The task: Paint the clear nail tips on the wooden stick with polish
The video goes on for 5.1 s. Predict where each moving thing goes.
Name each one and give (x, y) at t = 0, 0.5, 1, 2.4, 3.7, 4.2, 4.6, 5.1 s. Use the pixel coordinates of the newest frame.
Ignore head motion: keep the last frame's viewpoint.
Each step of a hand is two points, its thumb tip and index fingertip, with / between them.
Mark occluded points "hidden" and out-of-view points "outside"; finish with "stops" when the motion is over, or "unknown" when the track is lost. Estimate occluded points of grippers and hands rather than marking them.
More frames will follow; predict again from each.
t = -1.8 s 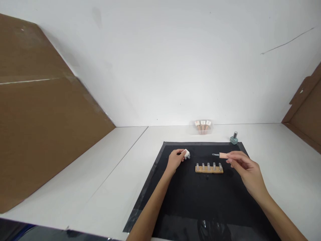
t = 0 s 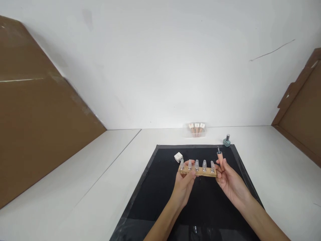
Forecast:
peach-handled polish brush: (220, 157) (217, 160) (215, 156) (209, 171) (211, 167) (210, 172) (210, 173) (213, 169)
wooden stick with clear nail tips: (198, 171) (192, 172) (188, 168) (188, 174) (189, 175) (190, 180) (191, 181) (189, 176)
left hand: (195, 169)/(192, 163) (208, 172)/(203, 171) (199, 172)/(196, 171) (199, 179)/(198, 180) (200, 181)/(198, 182) (203, 188)/(198, 186) (203, 189)/(199, 188) (196, 177)/(197, 182)

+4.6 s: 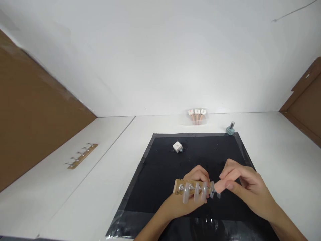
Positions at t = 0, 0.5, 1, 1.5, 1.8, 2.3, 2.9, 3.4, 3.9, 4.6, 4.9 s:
peach-handled polish brush: (226, 181) (231, 178) (225, 186) (233, 183) (232, 184) (234, 189) (236, 183) (231, 185) (234, 187) (232, 189) (231, 189)
wooden stick with clear nail tips: (196, 189) (194, 184) (200, 188) (200, 187) (201, 188) (202, 191) (202, 190) (202, 189) (203, 190) (199, 187) (199, 185)
left hand: (211, 195)/(207, 195) (204, 184)/(203, 187) (206, 192)/(208, 193) (207, 191)/(208, 192) (208, 193)/(208, 194) (212, 199)/(208, 198) (216, 200)/(209, 197) (216, 197)/(209, 196) (219, 200)/(211, 196) (211, 195)/(207, 194) (210, 192)/(206, 192)
right hand: (224, 179)/(221, 189) (243, 175)/(232, 180) (228, 182)/(224, 187) (234, 184)/(228, 187) (233, 183)/(228, 189) (236, 185)/(231, 191) (233, 178)/(231, 187) (229, 180)/(230, 190) (228, 180)/(231, 191) (233, 181)/(230, 189) (233, 184)/(229, 189)

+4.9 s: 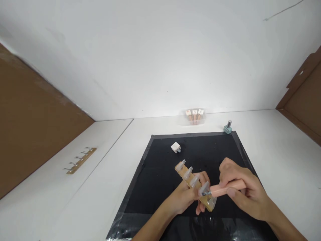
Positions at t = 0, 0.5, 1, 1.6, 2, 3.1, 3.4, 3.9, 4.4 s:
peach-handled polish brush: (225, 189) (227, 184) (229, 181) (228, 183) (223, 185) (225, 184) (225, 181) (225, 181) (228, 176)
wooden stick with clear nail tips: (195, 185) (195, 184) (196, 186) (197, 187) (197, 186) (195, 190) (196, 191) (198, 193) (198, 193)
left hand: (206, 192)/(203, 192) (204, 190)/(204, 189) (205, 192)/(204, 191) (208, 196)/(205, 194) (205, 194)/(204, 192) (201, 198)/(202, 196) (206, 200)/(203, 199) (210, 203)/(204, 201) (211, 202)/(204, 199)
right hand: (226, 184)/(222, 189) (222, 182)/(221, 189) (222, 181)/(223, 188) (222, 181)/(224, 188) (222, 182)/(222, 190) (223, 178)/(224, 186) (227, 177)/(224, 185) (223, 171)/(224, 185) (221, 171)/(224, 183)

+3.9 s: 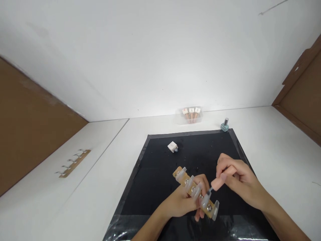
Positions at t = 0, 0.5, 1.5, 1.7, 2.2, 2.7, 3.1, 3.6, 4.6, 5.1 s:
peach-handled polish brush: (222, 179) (226, 173) (220, 184) (225, 172) (226, 176) (226, 178) (219, 192) (226, 150) (208, 161) (212, 162)
wooden stick with clear nail tips: (195, 192) (195, 192) (193, 187) (192, 186) (191, 187) (191, 189) (190, 191) (185, 180) (177, 182) (174, 187)
left hand: (208, 202)/(202, 200) (208, 201)/(202, 198) (204, 194)/(200, 194) (205, 194)/(200, 193) (204, 194)/(201, 193) (203, 196)/(200, 194) (202, 198)/(200, 195) (198, 181)/(198, 178) (178, 183)/(181, 175) (176, 184)/(181, 185)
right hand: (220, 169)/(222, 182) (218, 168)/(222, 181) (219, 177)/(218, 185) (222, 167)/(221, 177) (222, 173)/(223, 182) (224, 173)/(223, 181) (219, 188)/(216, 195) (223, 152)/(214, 146) (200, 188)/(209, 167) (207, 185)/(206, 172)

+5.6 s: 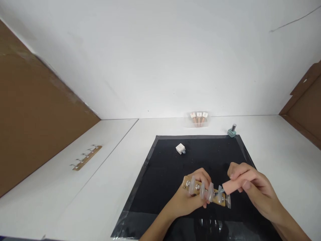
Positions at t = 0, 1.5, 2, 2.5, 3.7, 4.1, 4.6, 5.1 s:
peach-handled polish brush: (237, 183) (229, 181) (232, 181) (228, 184) (231, 184) (235, 173) stops
left hand: (214, 196)/(207, 195) (216, 203)/(210, 198) (215, 201)/(210, 197) (213, 203)/(212, 199) (213, 201)/(214, 197) (214, 201)/(213, 198) (219, 198)/(212, 194) (216, 192)/(209, 194)
right hand: (244, 182)/(232, 186) (225, 171)/(227, 182) (223, 173)/(230, 185) (219, 175)/(230, 189) (221, 174)/(233, 190) (229, 167)/(234, 180) (229, 167)/(234, 178) (228, 168)/(233, 178)

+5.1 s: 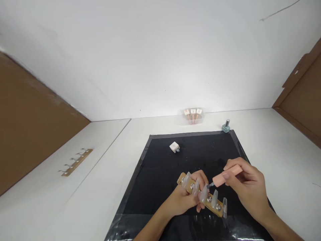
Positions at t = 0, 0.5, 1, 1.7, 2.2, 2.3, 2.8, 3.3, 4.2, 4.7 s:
peach-handled polish brush: (225, 176) (227, 172) (221, 171) (217, 160) (215, 161) (214, 161) (221, 161) (220, 168) (216, 179) (214, 180)
wooden stick with clear nail tips: (202, 195) (203, 197) (199, 197) (194, 180) (199, 185) (199, 183) (202, 190) (202, 193) (202, 198) (201, 197)
left hand: (206, 196)/(200, 197) (205, 198)/(201, 199) (199, 190)/(198, 193) (203, 185)/(196, 177) (209, 189)/(204, 183) (203, 185)/(201, 181) (200, 179)/(199, 183) (197, 179)/(200, 182) (203, 183)/(198, 188) (203, 180)/(200, 186)
right hand: (219, 169)/(224, 179) (222, 164)/(226, 173) (223, 167)/(220, 168) (220, 157)/(220, 161) (217, 159)/(215, 161) (218, 158)/(217, 159) (225, 156)/(224, 162) (222, 160)/(222, 166) (212, 170)/(217, 178) (210, 175)/(214, 179)

